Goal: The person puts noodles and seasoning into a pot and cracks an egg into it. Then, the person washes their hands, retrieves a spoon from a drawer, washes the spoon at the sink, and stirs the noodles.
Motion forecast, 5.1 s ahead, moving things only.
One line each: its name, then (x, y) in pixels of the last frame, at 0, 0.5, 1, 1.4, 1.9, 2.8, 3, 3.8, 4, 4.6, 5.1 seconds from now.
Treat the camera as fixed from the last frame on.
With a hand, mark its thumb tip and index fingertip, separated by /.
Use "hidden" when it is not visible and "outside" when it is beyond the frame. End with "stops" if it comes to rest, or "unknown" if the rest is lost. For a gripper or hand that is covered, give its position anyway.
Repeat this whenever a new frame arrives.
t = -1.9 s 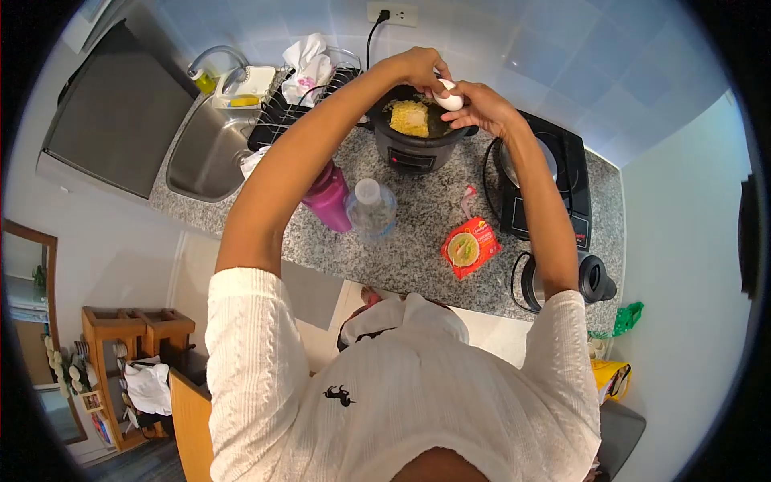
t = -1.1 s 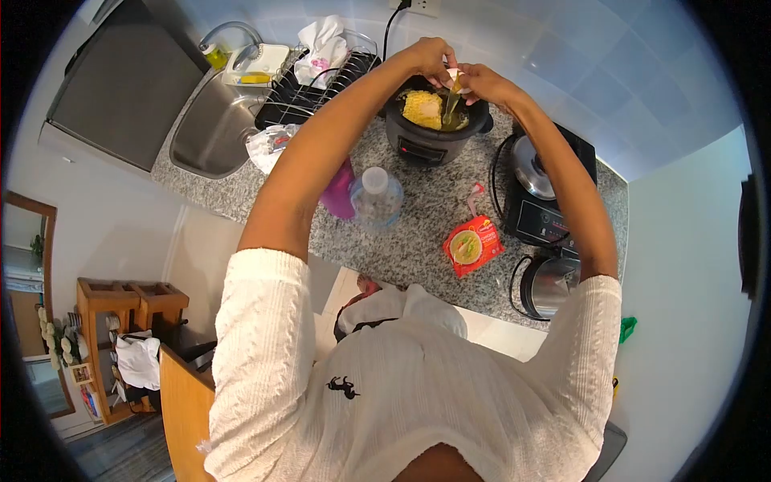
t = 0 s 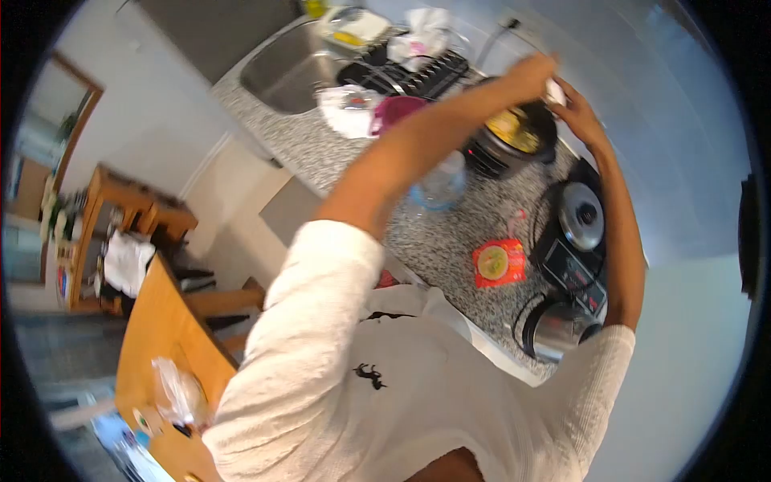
white egg / eggshell: (553, 93) (533, 83) (298, 76) hidden hidden (359, 101) (359, 101) (359, 101) (359, 101) (359, 101) hidden
left hand: (545, 90)/(552, 68) (528, 133)/(513, 85) (251, 275)/(241, 260) (176, 251)/(176, 245) (178, 149)/(179, 142) (337, 33)/(343, 32) (331, 32)/(336, 33) (286, 31)/(300, 29) (270, 42)/(283, 43) (321, 259)/(335, 254) (476, 359)/(499, 350)
right hand: (551, 103)/(552, 78) (544, 60)/(533, 57) (295, 77)/(302, 67) (356, 100)/(370, 83) (328, 28)/(326, 31) (321, 13)/(325, 14) (330, 9)/(331, 12) (261, 19)/(274, 17) (270, 45)/(285, 43) (329, 308)/(332, 310) (511, 377)/(530, 370)

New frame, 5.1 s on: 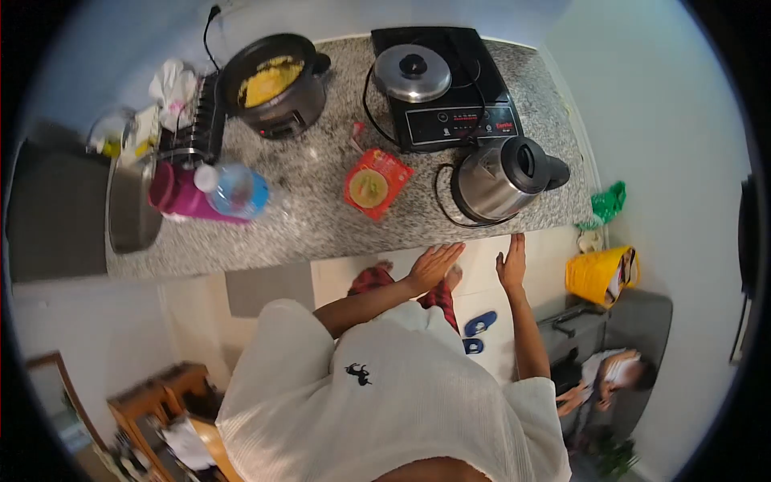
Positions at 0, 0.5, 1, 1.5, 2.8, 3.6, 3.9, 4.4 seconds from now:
metal spoon: hidden hidden hidden hidden hidden hidden (522, 280) (506, 278)
white plate drawer: hidden (482, 242) (482, 261) (479, 301) (485, 326) stops
white cutlery drawer: (462, 224) (462, 224) (462, 224) (462, 224) (472, 262) (469, 260) (467, 257) (459, 246)
left hand: (451, 271)/(461, 246) (473, 258)/(470, 236) (484, 290)/(477, 276) (480, 341)/(473, 334) (496, 341)/(473, 333) (483, 347)/(474, 336) (481, 342)/(475, 328) (485, 309)/(470, 285)
right hand: (502, 254)/(512, 232) (531, 242)/(534, 225) (540, 284)/(542, 268) (510, 235)/(504, 236) (520, 271)/(518, 271) (515, 247)/(519, 244) (530, 293)/(532, 290) (518, 294)/(520, 291)

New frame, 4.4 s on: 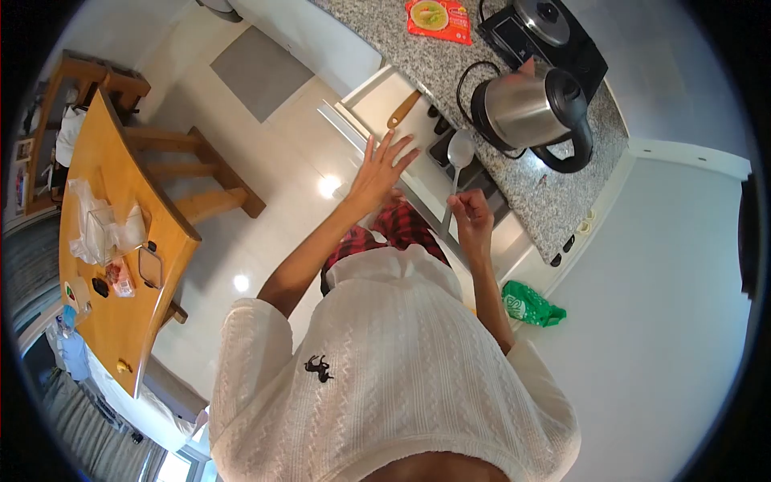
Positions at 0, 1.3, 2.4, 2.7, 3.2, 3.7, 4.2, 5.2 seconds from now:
metal spoon: (457, 172) outside outside outside hidden outside hidden outside
left hand: (403, 196)/(420, 150) outside outside outside unknown
right hand: (453, 198)/(454, 202) outside unknown

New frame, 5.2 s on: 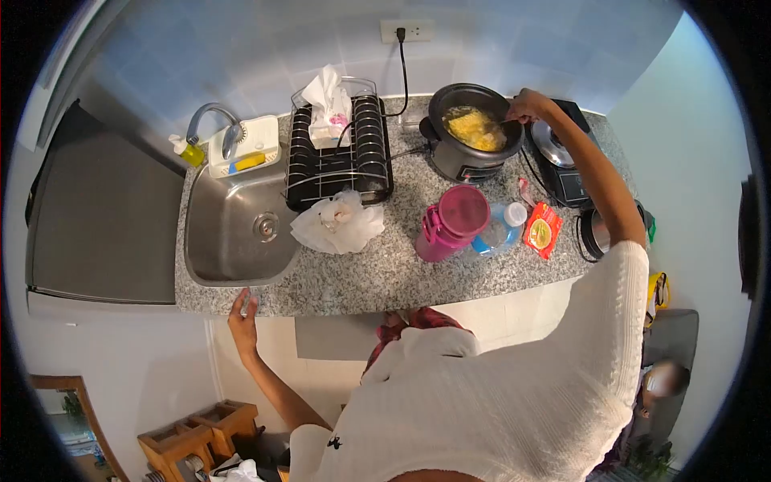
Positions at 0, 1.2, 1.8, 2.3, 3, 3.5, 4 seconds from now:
metal spoon: (500, 124) (494, 111) (495, 121) (491, 117) (484, 120) (497, 113) (483, 111)
left hand: (254, 299)/(246, 290) (301, 292)/(289, 284) (307, 295)/(295, 287) (305, 305)/(293, 297) (312, 312)/(300, 304) (335, 331)/(320, 324) (348, 333)/(331, 326)
right hand: (513, 113)/(509, 115) (509, 108)/(501, 107) (511, 114)/(506, 112) (500, 110)/(496, 107) (497, 118)/(492, 117) (506, 107)/(503, 106) (496, 111)/(492, 107)

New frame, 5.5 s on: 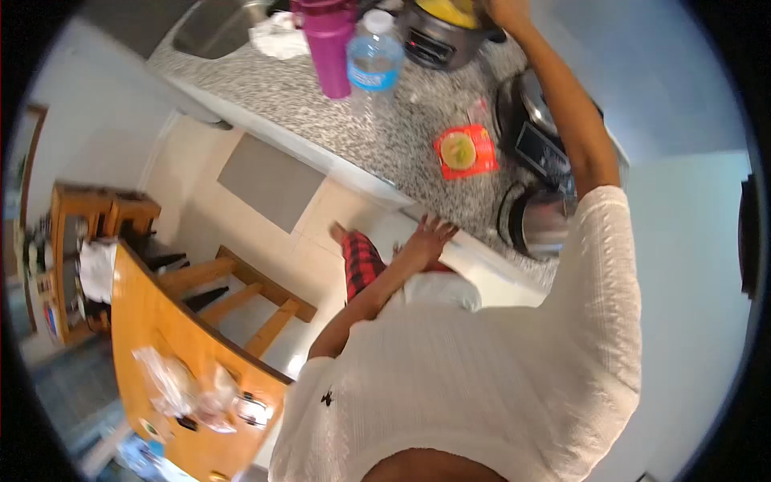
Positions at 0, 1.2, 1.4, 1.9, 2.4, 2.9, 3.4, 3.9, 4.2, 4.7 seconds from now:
metal spoon: hidden (453, 7) (444, 5) (470, 7) (469, 9) (445, 2) (457, 8) hidden hidden hidden
left hand: (440, 249)/(453, 226) (447, 245)/(455, 228) (447, 246)/(455, 228) (447, 245)/(455, 228) (448, 244)/(455, 228) (448, 245)/(455, 228) (449, 243)/(455, 228) (445, 255)/(458, 232) (465, 254)/(477, 238) (466, 260)/(473, 243)
right hand: (484, 2)/(490, 5) outside (455, 1)/outside outside (476, 0)/outside outside outside (483, 1)/(489, 0) (495, 4)/(498, 2) (525, 5)/outside

